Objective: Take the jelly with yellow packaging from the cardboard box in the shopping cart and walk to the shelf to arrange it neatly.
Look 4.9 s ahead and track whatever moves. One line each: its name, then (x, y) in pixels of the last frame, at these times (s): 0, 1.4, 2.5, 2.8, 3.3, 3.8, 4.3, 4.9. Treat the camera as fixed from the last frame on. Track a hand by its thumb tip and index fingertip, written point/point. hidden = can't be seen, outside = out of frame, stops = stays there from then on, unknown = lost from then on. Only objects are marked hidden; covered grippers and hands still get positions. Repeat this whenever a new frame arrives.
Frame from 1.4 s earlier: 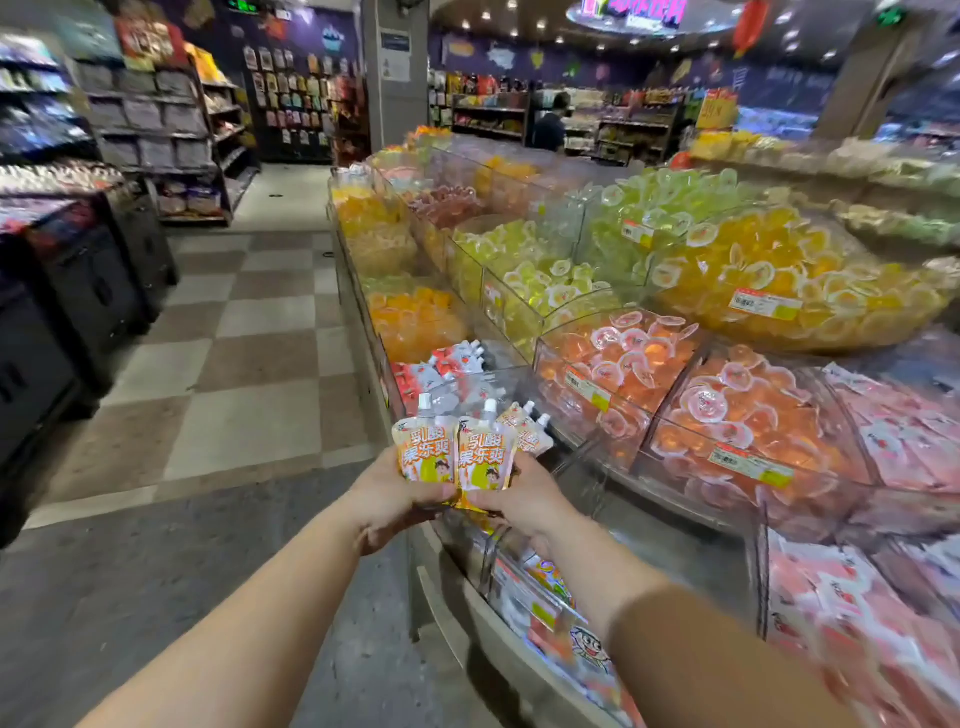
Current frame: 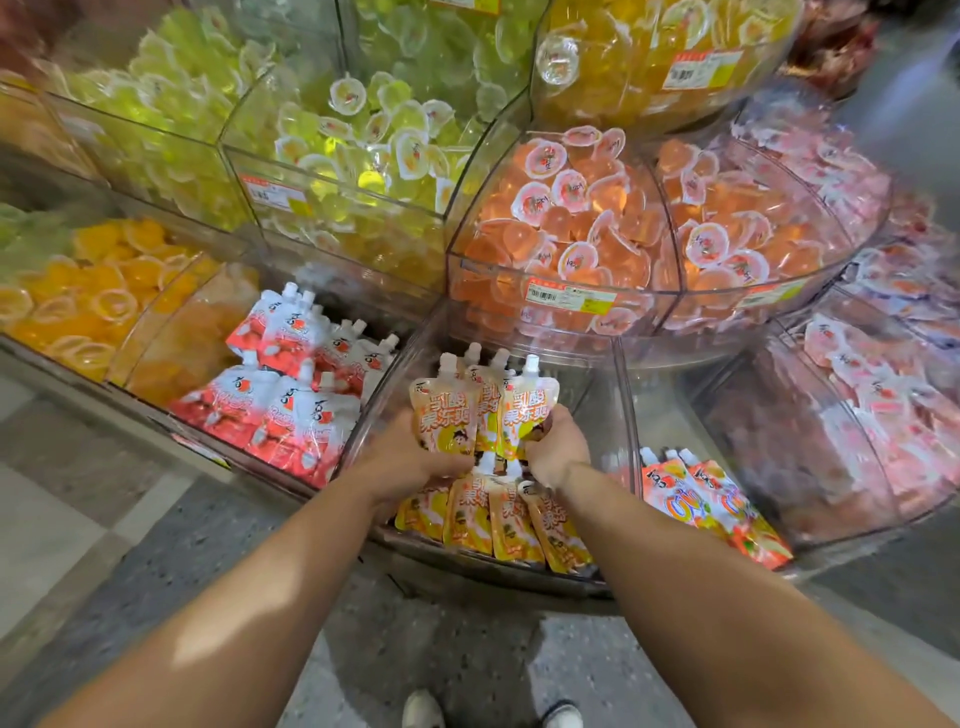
yellow jelly pouch: (444, 416) (510, 401) (520, 411) hidden hidden hidden hidden hidden
yellow jelly pouch: (525, 410) (555, 411) (560, 410) (598, 434) hidden hidden hidden hidden
left hand: (473, 469)/(450, 425) (531, 454)/(532, 415) (502, 429)/(488, 399) (636, 456)/(588, 416) outside outside outside outside
right hand: (522, 443)/(530, 430) (558, 458)/(561, 441) (550, 443)/(555, 431) (721, 469)/(725, 430) outside outside outside outside

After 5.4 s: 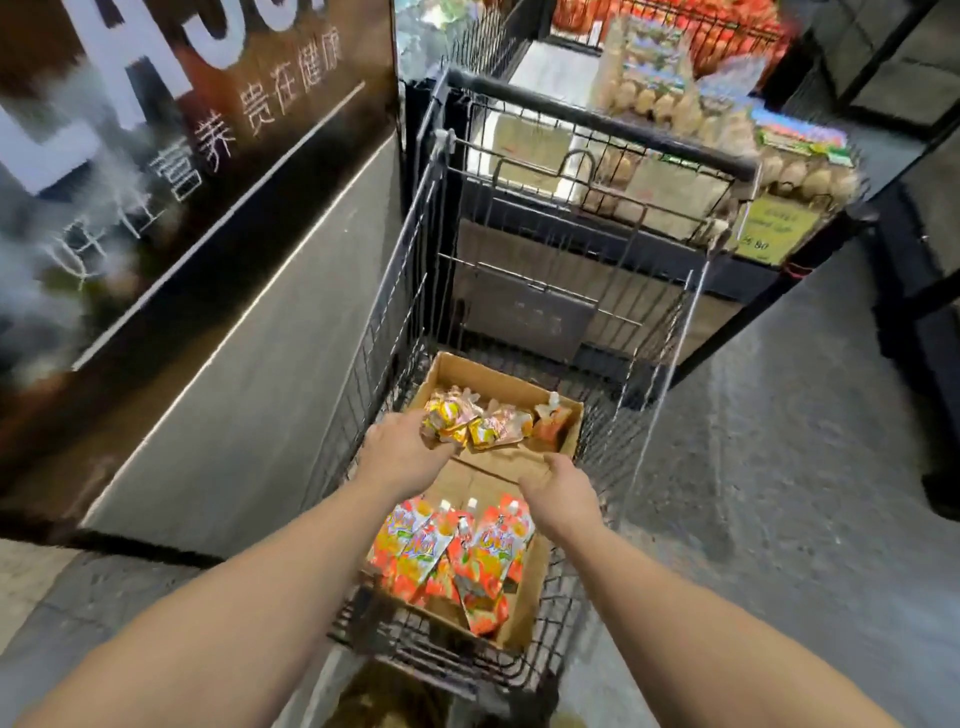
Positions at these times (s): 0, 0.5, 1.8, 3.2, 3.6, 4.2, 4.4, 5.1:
yellow jelly pouch: (454, 416) (454, 416) (430, 455) hidden hidden hidden hidden hidden
yellow jelly pouch: (497, 429) (497, 429) (481, 448) hidden hidden hidden hidden hidden
left hand: (458, 444)/(435, 437) (466, 414)/(441, 417) (457, 493)/(461, 479) unknown
right hand: (520, 475)/(544, 453) (498, 449)/(517, 446) (455, 481)/(473, 459) unknown

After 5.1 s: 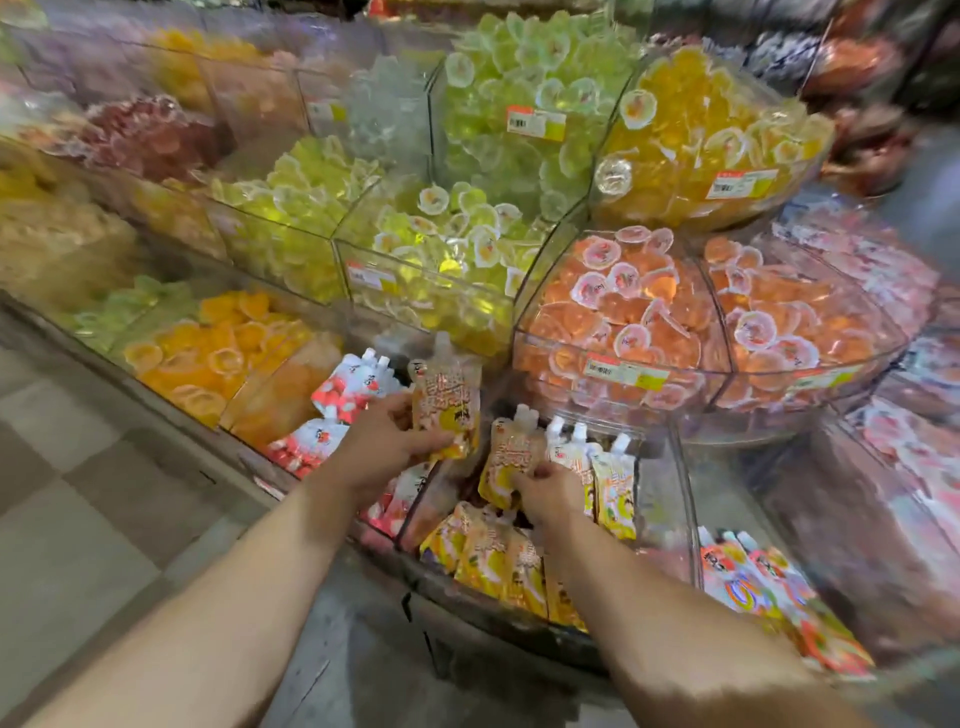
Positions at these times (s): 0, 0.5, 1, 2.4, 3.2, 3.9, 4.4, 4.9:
yellow jelly pouch: (446, 402) (439, 410) (503, 401) hidden hidden hidden hidden hidden
left hand: (448, 446)/(445, 418) (444, 447)/(444, 417) (500, 437)/(498, 398) (664, 512)/(631, 466) outside unknown
right hand: (508, 473)/(515, 483) (512, 471)/(528, 486) (545, 423)/(535, 444) (709, 522)/(724, 474) outside unknown

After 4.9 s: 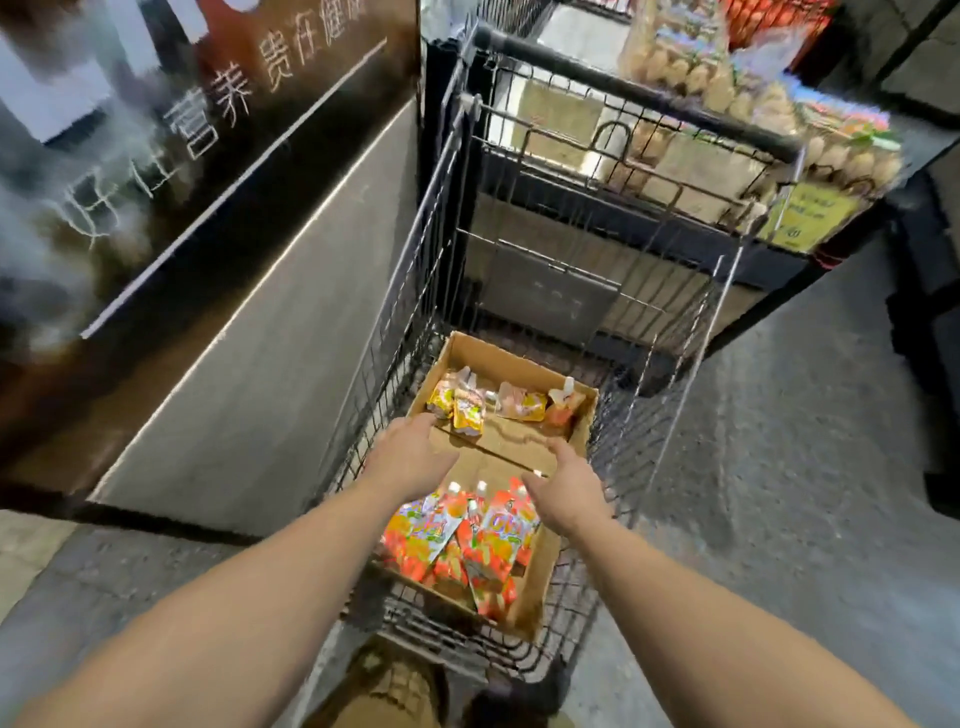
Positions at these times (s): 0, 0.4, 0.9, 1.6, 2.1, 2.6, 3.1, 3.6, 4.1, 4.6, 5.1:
yellow jelly pouch: (468, 411) (468, 411) (468, 408) (472, 427) (468, 437) (416, 539) hidden hidden hidden hidden hidden
yellow jelly pouch: (522, 402) (522, 402) (505, 416) (510, 443) (506, 438) (497, 520) hidden hidden hidden hidden hidden
left hand: (457, 454)/(436, 431) (463, 426)/(436, 412) (475, 413)/(448, 416) (476, 435)/(466, 436) (468, 453)/(469, 451) (475, 582)/(468, 546) unknown
right hand: (520, 470)/(541, 439) (516, 429)/(530, 409) (509, 421)/(528, 404) (499, 449)/(503, 450) (480, 464)/(482, 453) (470, 583)/(462, 531) unknown

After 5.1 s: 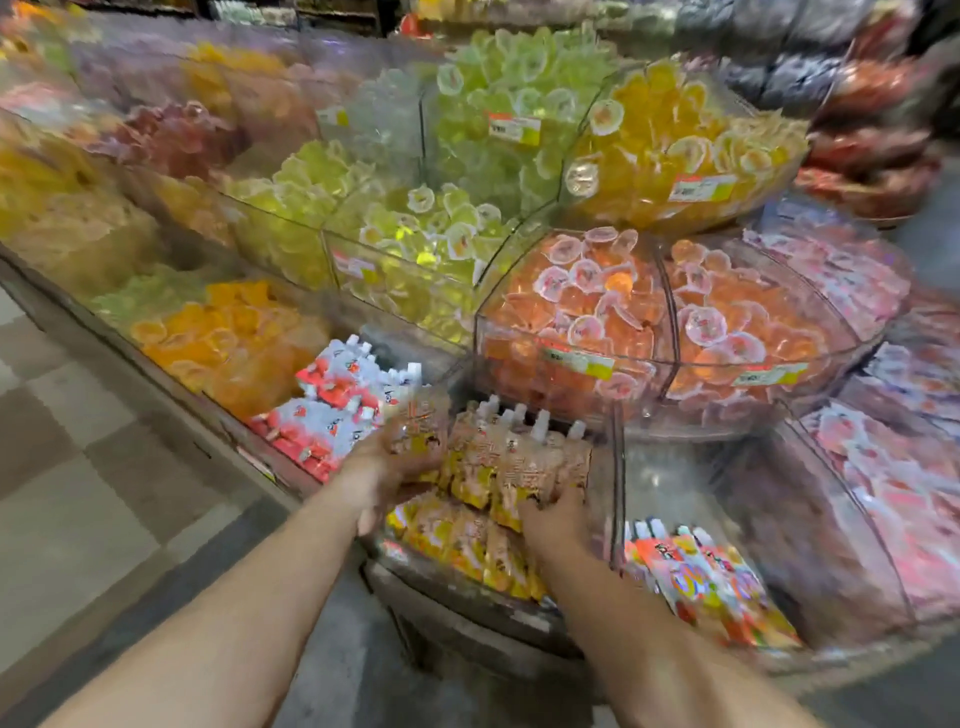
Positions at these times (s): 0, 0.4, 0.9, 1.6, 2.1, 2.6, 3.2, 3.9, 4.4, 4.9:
yellow jelly pouch: (420, 431) (464, 429) (547, 478) (561, 478) (563, 482) (565, 486) hidden hidden hidden hidden
yellow jelly pouch: (525, 474) (514, 468) (505, 462) (489, 452) (489, 452) hidden hidden hidden hidden hidden
left hand: (445, 460)/(435, 440) (484, 468)/(477, 430) (535, 511)/(537, 489) (551, 508)/(533, 488) (480, 489)/(481, 440) (548, 526)/(531, 488) unknown
right hand: (524, 500)/(539, 487) (518, 495)/(553, 494) (549, 511)/(544, 508) (544, 526)/(529, 519) (545, 531)/(547, 505) (628, 518)/(623, 498) unknown

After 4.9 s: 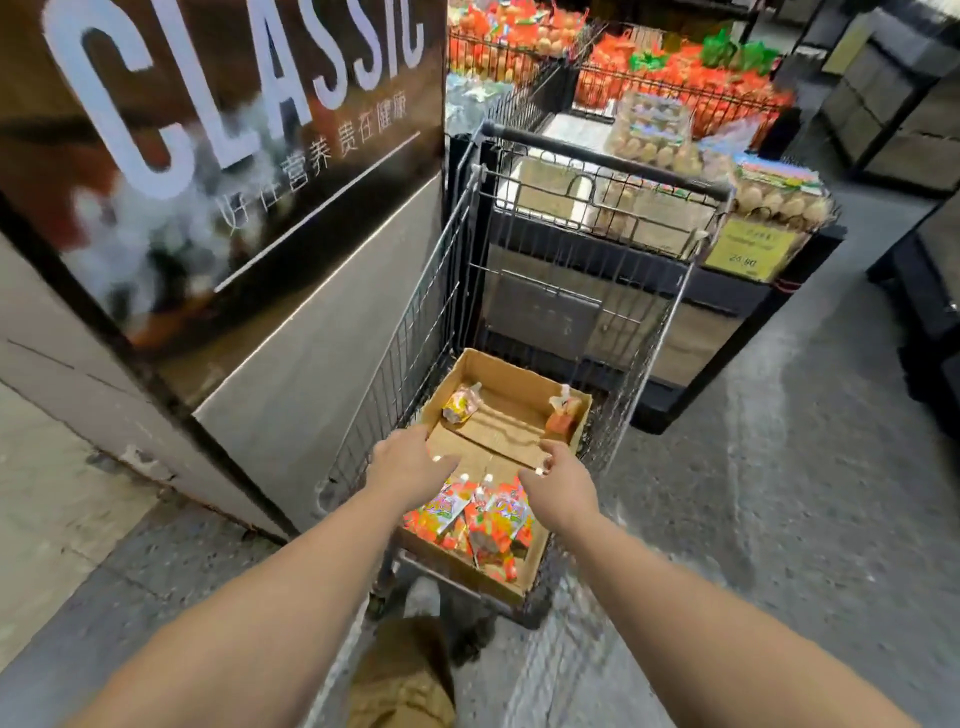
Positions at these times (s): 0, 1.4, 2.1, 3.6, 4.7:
yellow jelly pouch: (461, 405) (474, 405) (489, 393) hidden hidden
orange-yellow jelly pouch: (561, 414) (550, 409) (526, 384) hidden hidden
left hand: (462, 455)/(430, 436) (478, 411)/(467, 414) (492, 411)/(498, 410) unknown
right hand: (520, 465)/(540, 441) (538, 412)/(559, 415) (498, 381)/(502, 400) unknown

